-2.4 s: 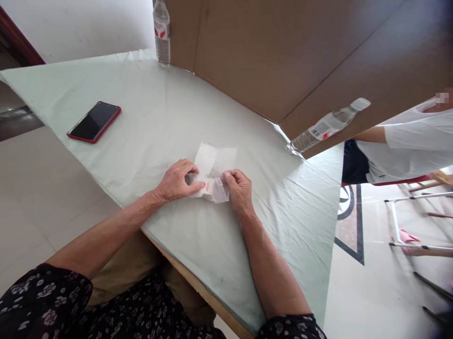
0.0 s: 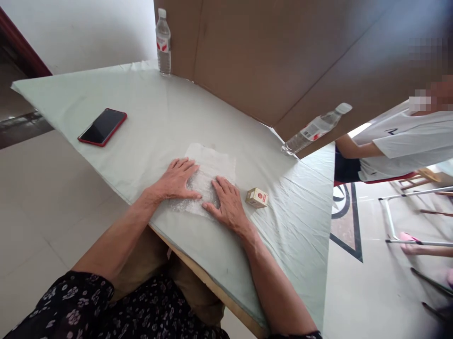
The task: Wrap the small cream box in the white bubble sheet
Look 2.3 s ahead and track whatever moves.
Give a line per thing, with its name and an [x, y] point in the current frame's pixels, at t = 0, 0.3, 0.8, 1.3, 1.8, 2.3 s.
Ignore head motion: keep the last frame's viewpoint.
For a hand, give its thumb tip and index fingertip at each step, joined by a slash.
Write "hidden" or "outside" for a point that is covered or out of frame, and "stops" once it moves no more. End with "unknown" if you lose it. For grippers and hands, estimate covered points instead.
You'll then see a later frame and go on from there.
small cream box: [257, 198] [257, 198] [257, 198] [257, 198] [250, 191] [204, 181]
left hand: [200, 196]/[198, 167] [198, 192]/[196, 165] [184, 204]/[183, 175] [194, 197]/[195, 173] [193, 198]/[194, 170] [193, 198]/[194, 169]
right hand: [201, 204]/[209, 182] [201, 210]/[210, 180] [201, 209]/[210, 180] [210, 204]/[216, 178] [244, 198]/[250, 187] [206, 191]/[208, 173]

